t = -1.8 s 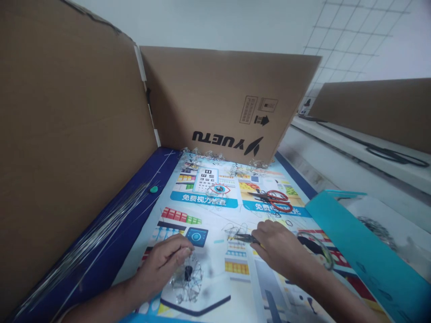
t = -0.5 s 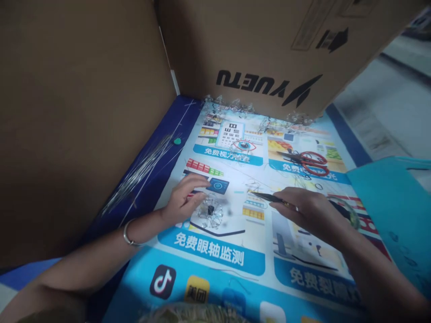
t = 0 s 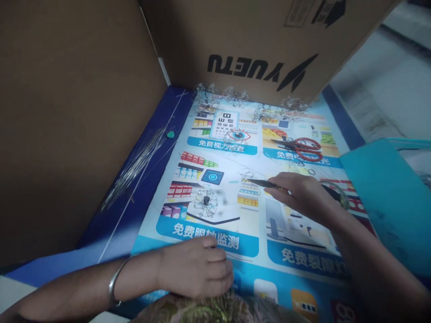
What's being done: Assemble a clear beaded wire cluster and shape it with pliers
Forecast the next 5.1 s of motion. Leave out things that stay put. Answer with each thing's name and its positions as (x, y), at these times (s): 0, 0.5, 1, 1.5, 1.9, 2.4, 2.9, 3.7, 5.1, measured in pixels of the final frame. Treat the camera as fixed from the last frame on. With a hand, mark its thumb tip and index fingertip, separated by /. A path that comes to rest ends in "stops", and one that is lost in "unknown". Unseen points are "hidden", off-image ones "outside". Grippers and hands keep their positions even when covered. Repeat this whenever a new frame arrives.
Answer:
needle-nose pliers: (265, 184) (274, 179) (296, 169) (275, 178) (260, 185) (237, 181) (241, 178) (239, 180) (236, 187)
short thin wire piece: hidden hidden hidden (249, 170) (240, 183) (219, 179) (220, 175) stops
left hand: (222, 285)/(231, 291) (234, 275)/(229, 271) (241, 178)/(238, 178) (243, 173)/(243, 176) (244, 192)/(247, 186) (235, 190)/(233, 191) (230, 176)/(238, 185) (237, 183)/(232, 180) (214, 178)/(220, 179)
right hand: (269, 189)/(268, 188) (278, 184)/(274, 183) (300, 173)/(293, 171) (281, 183)/(277, 182) (267, 191)/(262, 185) (245, 184)/(242, 181) (249, 183)/(244, 179) (253, 183)/(242, 171) (234, 194)/(232, 205)

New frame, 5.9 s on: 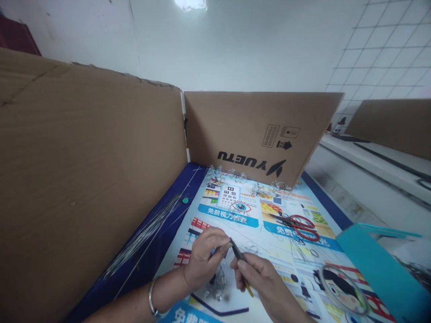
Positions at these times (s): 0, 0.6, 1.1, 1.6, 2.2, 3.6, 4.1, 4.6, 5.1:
needle-nose pliers: (240, 256) (245, 249) (244, 254) (241, 268) (235, 272) (234, 272) (233, 273) (231, 275) (233, 270)
left hand: (227, 245)/(232, 246) (228, 246)/(231, 248) (230, 247)/(232, 254) (207, 254)/(213, 243) (215, 260)/(213, 266) (216, 259)/(213, 271) (217, 262)/(213, 272) stops
right hand: (238, 261)/(233, 272) (244, 254)/(247, 270) (241, 256)/(247, 275) (243, 275)/(240, 268) (239, 277)/(234, 268) (239, 278)/(234, 265) (246, 278)/(234, 266) (247, 281)/(234, 269) (238, 274)/(233, 266)

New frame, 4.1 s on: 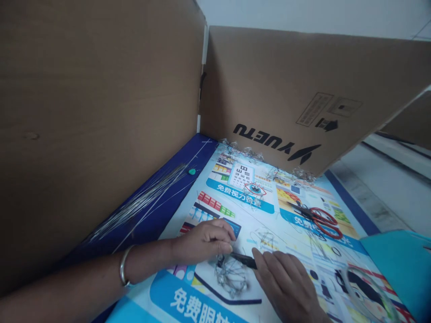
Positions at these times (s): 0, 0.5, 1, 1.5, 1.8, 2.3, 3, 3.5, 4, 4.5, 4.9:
left hand: (236, 248)/(228, 259) (237, 249)/(230, 260) (235, 249)/(226, 259) (231, 251)/(230, 252) (229, 250)/(235, 247) (234, 254)/(236, 257) (240, 248)/(238, 253) (236, 248)/(236, 255) (238, 247)/(237, 256) (231, 246)/(233, 251) (233, 245)/(235, 251)
right hand: (265, 270)/(251, 254) (268, 274)/(251, 257) (259, 265)/(252, 254) (258, 262)/(252, 252) (257, 262)/(251, 251) (258, 265)/(251, 254) (268, 271)/(255, 259) (267, 272)/(254, 258) (267, 272)/(253, 256) (269, 274)/(251, 255) (271, 274)/(252, 255)

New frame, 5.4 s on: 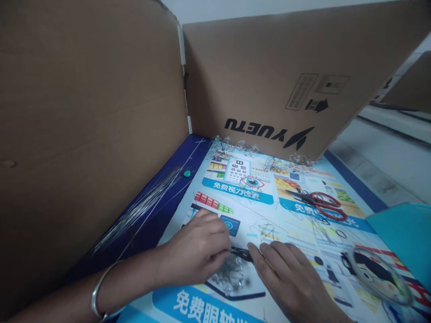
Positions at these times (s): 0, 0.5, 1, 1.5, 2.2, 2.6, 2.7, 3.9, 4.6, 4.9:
right hand: (269, 267)/(250, 248) (266, 266)/(248, 249) (265, 263)/(247, 248) (266, 263)/(247, 248) (263, 258)/(248, 250) (262, 262)/(247, 252) (262, 263)/(247, 251) (261, 263)/(247, 253) (258, 267)/(249, 262) (258, 267)/(247, 258)

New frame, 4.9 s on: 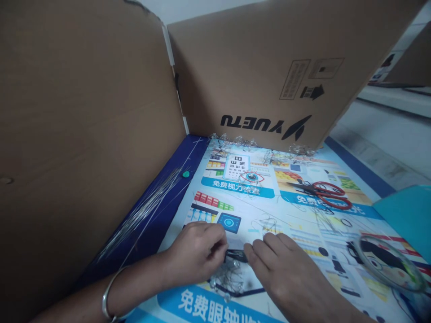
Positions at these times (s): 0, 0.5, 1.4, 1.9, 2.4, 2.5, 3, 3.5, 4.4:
left hand: (221, 244)/(222, 250) (219, 248)/(222, 256) (220, 247)/(223, 254) (221, 248)/(222, 256) (222, 248)/(223, 257) (222, 248)/(223, 257) (223, 251)/(225, 262) stops
right hand: (258, 263)/(247, 254) (258, 265)/(253, 267) (262, 265)/(251, 258) (261, 268)/(251, 262) (259, 272)/(253, 268) (259, 272)/(254, 269) (257, 272)/(254, 269) (258, 276)/(255, 273) (258, 272)/(256, 270)

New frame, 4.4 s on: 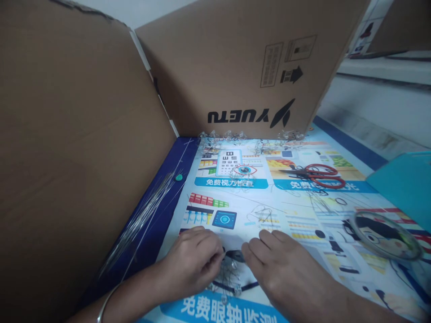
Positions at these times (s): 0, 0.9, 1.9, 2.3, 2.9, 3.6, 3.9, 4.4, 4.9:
needle-nose pliers: (238, 256) (242, 259) (258, 277) (257, 279) (261, 277) (245, 311) (243, 299) (242, 298) (241, 295)
left hand: (216, 251)/(219, 261) (214, 247)/(217, 256) (217, 249)/(219, 255) (221, 255)/(225, 262) (222, 258)/(226, 268) (223, 259)/(230, 266) (222, 256)/(229, 264) (225, 259)/(230, 267) (227, 260)/(233, 267)
right hand: (255, 265)/(251, 264) (257, 260)/(254, 262) (262, 278)/(257, 266) (257, 280)/(254, 272) (263, 273)/(259, 268) (253, 297)/(237, 288) (251, 291)/(238, 282) (247, 288)/(239, 280) (248, 282)/(238, 278)

